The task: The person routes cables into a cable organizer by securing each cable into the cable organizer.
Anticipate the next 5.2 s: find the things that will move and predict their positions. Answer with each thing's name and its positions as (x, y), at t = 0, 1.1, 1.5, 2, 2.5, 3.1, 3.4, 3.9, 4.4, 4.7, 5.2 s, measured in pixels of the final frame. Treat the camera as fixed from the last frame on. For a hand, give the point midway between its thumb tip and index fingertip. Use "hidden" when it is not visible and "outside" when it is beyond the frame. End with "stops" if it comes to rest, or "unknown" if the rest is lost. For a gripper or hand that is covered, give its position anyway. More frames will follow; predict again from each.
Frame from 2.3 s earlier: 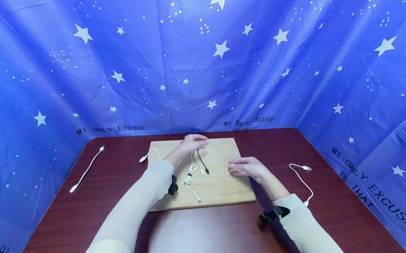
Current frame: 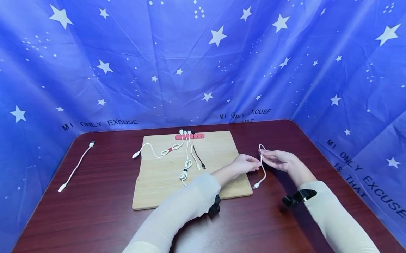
short white USB cable: (261, 162) (266, 172) (256, 170) (258, 172) (260, 178) (262, 182) (263, 181) (259, 176) (256, 172) (256, 167) (248, 164)
left hand: (265, 164) (278, 183) (272, 178) (271, 180) (270, 181) (270, 182) (271, 183) (269, 181) (265, 181) (261, 183) (248, 190)
right hand: (265, 152) (271, 129) (267, 133) (269, 137) (266, 158) (262, 167) (260, 164) (264, 150) (267, 140) (268, 138) (258, 132)

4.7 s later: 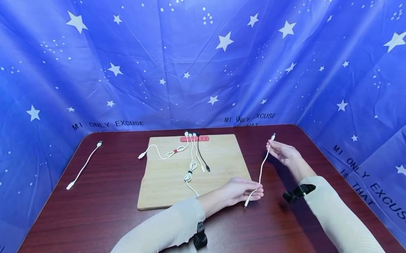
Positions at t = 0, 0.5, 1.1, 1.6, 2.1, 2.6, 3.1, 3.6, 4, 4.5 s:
short white USB cable: (261, 170) (252, 168) (235, 166) (224, 167) (214, 160) (208, 162) (206, 163) stops
left hand: (265, 187) (252, 193) (237, 195) (227, 197) (218, 187) (216, 185) (214, 186) (211, 185) stops
right hand: (273, 142) (262, 136) (241, 130) (231, 129) (219, 124) (210, 128) (207, 131) (204, 131) stops

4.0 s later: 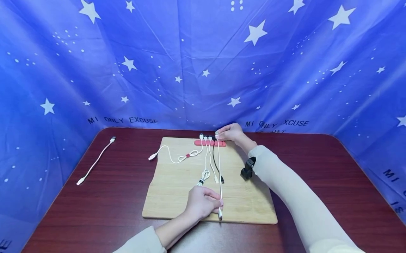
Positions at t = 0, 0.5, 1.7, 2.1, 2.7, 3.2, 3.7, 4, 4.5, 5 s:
short white USB cable: (219, 174) (220, 174) (221, 174) (221, 175) (220, 176) (222, 179) (224, 182) stops
left hand: (226, 204) (225, 205) (228, 205) (229, 205) (229, 205) (226, 205) (215, 204) (203, 200) (173, 187) (139, 172)
right hand: (220, 135) (220, 135) (220, 136) (220, 136) (219, 135) (222, 131) (221, 136) (216, 142) (205, 147) (194, 151)

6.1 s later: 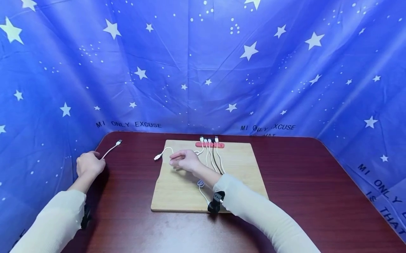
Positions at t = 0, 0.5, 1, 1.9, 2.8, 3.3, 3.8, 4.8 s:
short white USB cable: (105, 155) (106, 159) (105, 160) hidden (142, 164) (144, 160) (148, 157) (166, 157)
left hand: (101, 159) (104, 166) (101, 170) unknown
right hand: (172, 161) (169, 164) (155, 171) (145, 175) (146, 172) (150, 175) (153, 179) (176, 178)

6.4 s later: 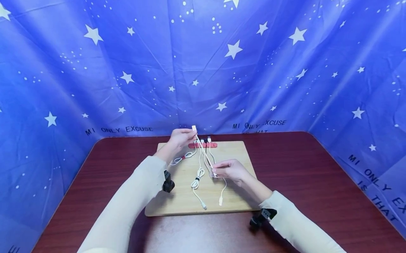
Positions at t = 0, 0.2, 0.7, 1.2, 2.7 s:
short white USB cable: (205, 153) (211, 151) (216, 151) (219, 152) (216, 156)
left hand: (198, 132) (205, 129) (212, 131) (215, 133) (215, 138)
right hand: (216, 170) (221, 167) (226, 167) (227, 167) (220, 168)

